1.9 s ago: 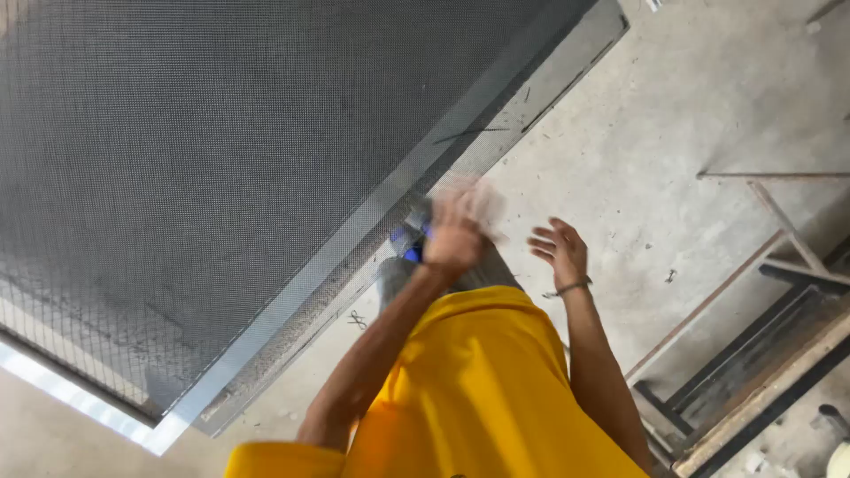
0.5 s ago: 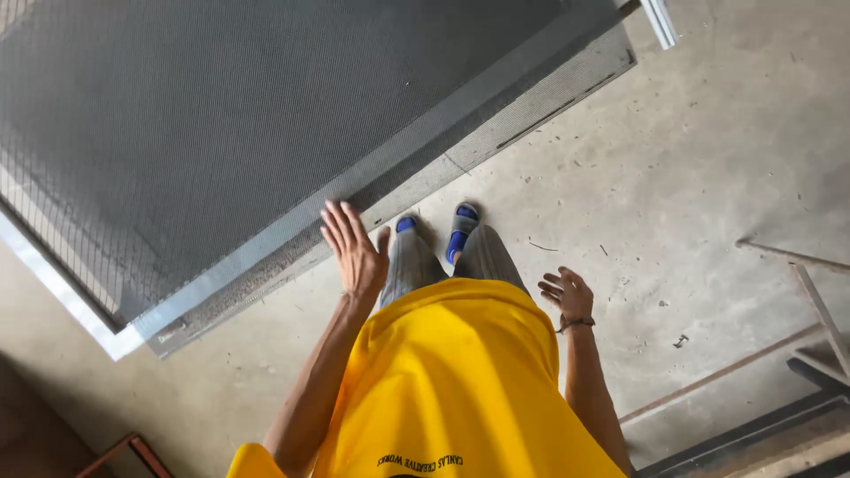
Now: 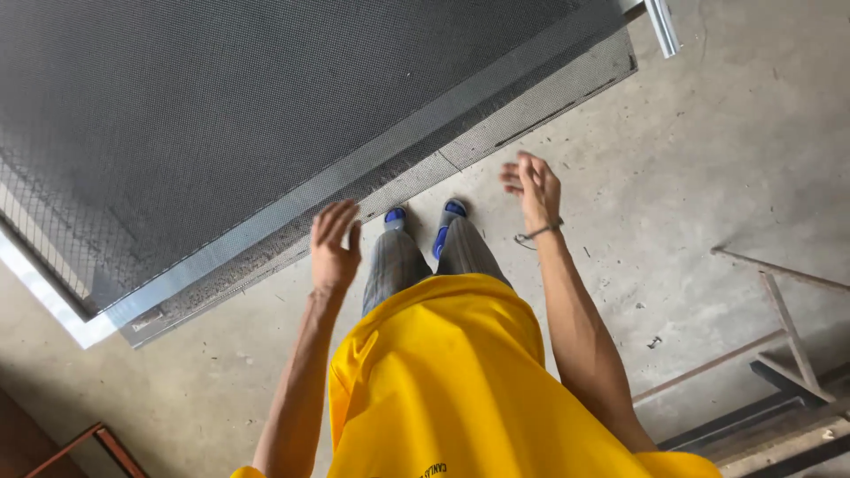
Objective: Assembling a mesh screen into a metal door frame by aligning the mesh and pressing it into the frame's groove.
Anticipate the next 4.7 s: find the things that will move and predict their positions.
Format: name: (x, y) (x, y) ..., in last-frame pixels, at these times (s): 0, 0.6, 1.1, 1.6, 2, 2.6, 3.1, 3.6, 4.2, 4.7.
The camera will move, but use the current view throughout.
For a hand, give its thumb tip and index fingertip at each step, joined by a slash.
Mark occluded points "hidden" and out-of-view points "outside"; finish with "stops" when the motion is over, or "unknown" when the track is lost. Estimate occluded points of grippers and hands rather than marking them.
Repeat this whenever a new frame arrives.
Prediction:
black mesh screen sheet: (266, 113) (254, 107) (264, 143) (258, 147) (254, 152) (253, 151) (257, 148) (283, 152) (266, 45) (238, 60)
left hand: (357, 223)/(358, 206) (375, 226)/(361, 181) (351, 175)/(345, 142) (349, 175)/(343, 142) (351, 177)/(345, 144) (350, 177)/(343, 145) (352, 176)/(343, 142) (445, 279)/(445, 271) (301, 238)/(318, 247) (288, 244)/(321, 262)
right hand: (527, 156)/(522, 152) (438, 171)/(444, 175) (372, 207)/(378, 214) (361, 206)/(373, 214) (370, 204)/(374, 221) (367, 228)/(374, 221) (376, 237)/(382, 220) (518, 200)/(526, 182) (309, 168)/(282, 140) (297, 196)/(261, 171)

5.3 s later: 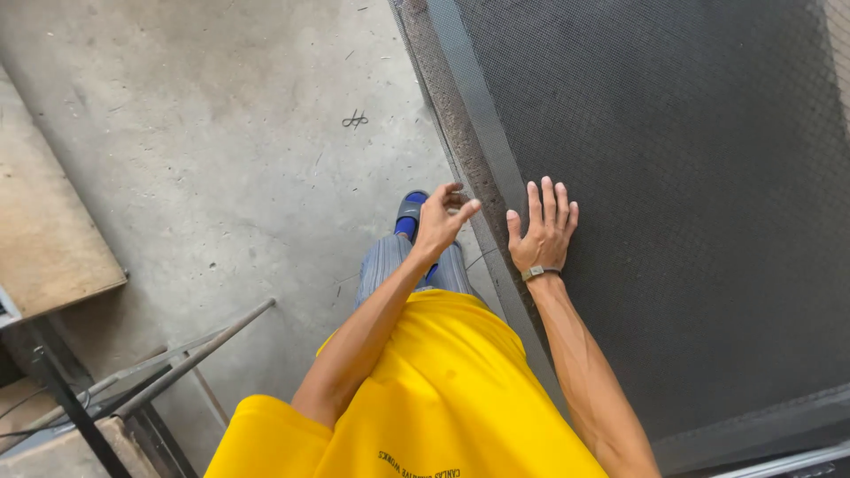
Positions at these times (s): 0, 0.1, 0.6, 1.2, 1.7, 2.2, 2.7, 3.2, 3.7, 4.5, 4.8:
black mesh screen sheet: (671, 199) (671, 197) (673, 185) (671, 178) (667, 177) (673, 168) (686, 184) (659, 210) (667, 203) (679, 167) (665, 177)
left hand: (479, 199)/(460, 184) (476, 184)/(458, 179) (435, 177)/(445, 183) (450, 154)/(457, 166) (436, 138)/(445, 160) (441, 133)/(454, 154) (466, 140)/(455, 150) (448, 130)/(445, 143) (440, 129)/(442, 155) (449, 118)/(446, 136) (457, 120)/(450, 130)

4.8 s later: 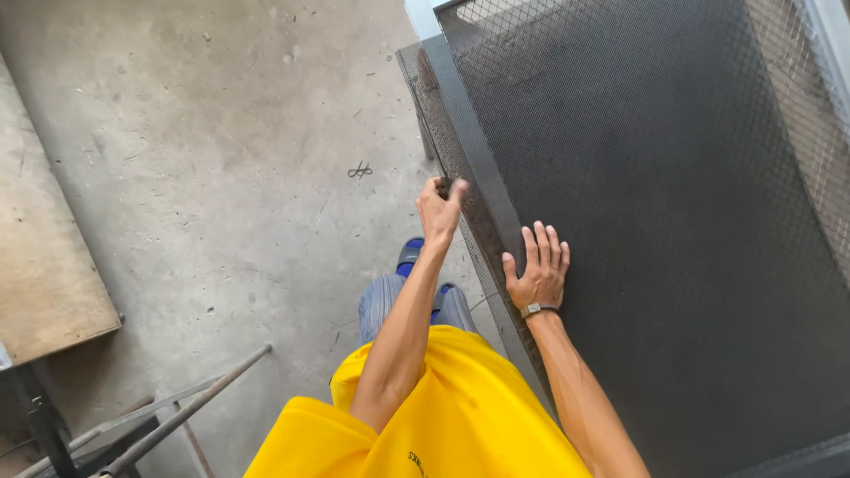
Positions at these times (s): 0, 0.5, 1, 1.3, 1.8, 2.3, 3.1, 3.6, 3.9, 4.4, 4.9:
black mesh screen sheet: (651, 232) (640, 233) (641, 228) (643, 225) (632, 195) (635, 229) (630, 214) (624, 218) (618, 216) (607, 221) (625, 222)
left hand: (462, 179)/(455, 187) (452, 176)/(451, 189) (451, 172)/(450, 183) (452, 180)/(449, 180) (461, 170)/(438, 184) (451, 180)/(439, 182) (441, 154)/(444, 180) (450, 162)/(435, 158) (436, 148)/(439, 159) (449, 153)/(435, 157) (448, 156)/(437, 163)
right hand: (506, 254)/(525, 230) (506, 256)/(525, 230) (505, 254)/(525, 229) (504, 255)/(523, 228) (506, 263)/(524, 235) (500, 261)/(520, 235) (503, 255)/(523, 229) (505, 253)/(524, 227) (505, 251)/(524, 227) (504, 250)/(523, 225) (501, 232)/(520, 208)

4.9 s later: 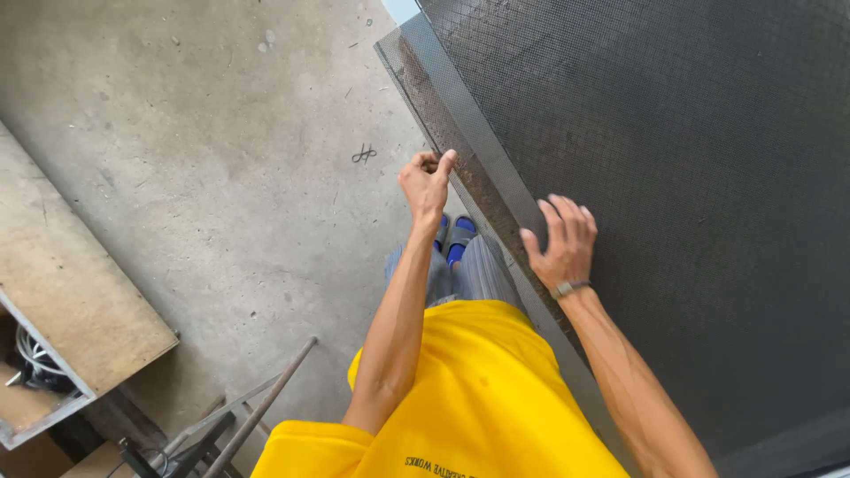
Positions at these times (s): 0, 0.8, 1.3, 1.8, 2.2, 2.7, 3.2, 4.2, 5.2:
black mesh screen sheet: (664, 199) (638, 206) (632, 191) (636, 190) (636, 189) (630, 182) (641, 183) (642, 179) (637, 170)
left hand: (453, 153)/(442, 162) (440, 139)/(439, 161) (429, 129)/(443, 161) (420, 121)/(439, 156) (430, 129)/(432, 153) (445, 141)/(441, 148) (439, 138)/(441, 147) (439, 138)/(433, 133) (426, 154)/(427, 140)
right hand: (525, 231)/(542, 201) (476, 189)/(488, 151) stops

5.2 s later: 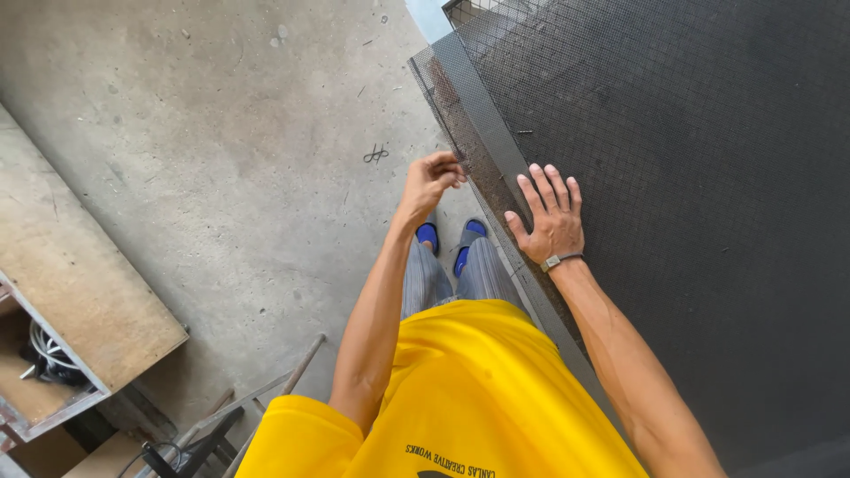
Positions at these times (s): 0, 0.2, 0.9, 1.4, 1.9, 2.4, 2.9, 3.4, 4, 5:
black mesh screen sheet: (677, 206) (672, 213) (671, 213) (666, 215) (666, 216) (666, 218) (660, 212) (650, 198) (646, 196) (703, 181)
left hand: (458, 175)/(460, 161) (473, 155)/(456, 150) (451, 157)/(458, 150) (440, 159)/(453, 139) (445, 146)/(453, 140) (446, 138)/(451, 133) (449, 125)/(448, 130) (452, 109)/(438, 125) (437, 103)/(436, 114) (435, 81)/(424, 102)

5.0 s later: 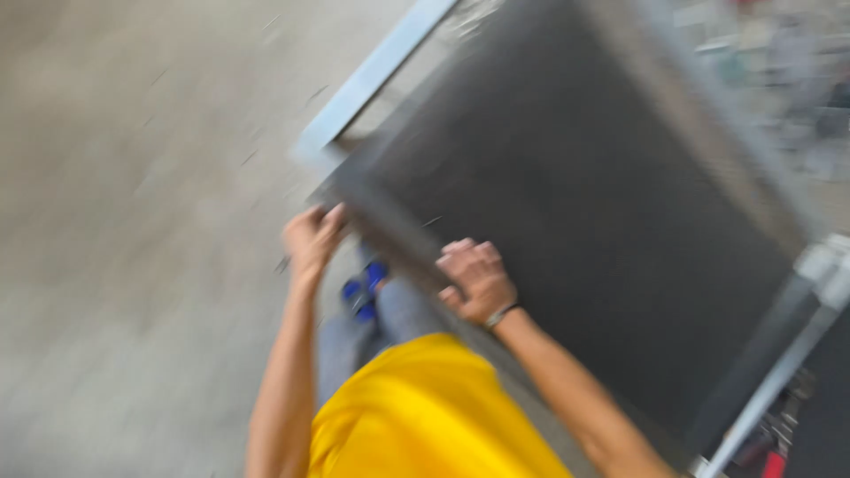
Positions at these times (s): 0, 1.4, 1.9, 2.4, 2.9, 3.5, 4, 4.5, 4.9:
black mesh screen sheet: (578, 226) (554, 232) (550, 237) (549, 238) (552, 235) (553, 238) (560, 226) (550, 233) (554, 210)
left hand: (339, 208)/(333, 225) (331, 211)/(318, 193) (321, 216)/(312, 194) (319, 195)/(329, 205) (328, 201)/(327, 212) (325, 209)/(326, 211) (333, 188)/(333, 206) (329, 210)/(321, 199) (333, 190)/(329, 210)
right hand: (446, 291)/(440, 259) (445, 291)/(444, 260) (445, 292)/(444, 260) (446, 292)/(445, 260) (445, 292)/(444, 260) (446, 293)/(444, 260) (446, 291)/(445, 259) (417, 274)/(415, 237) (419, 275)/(416, 239)

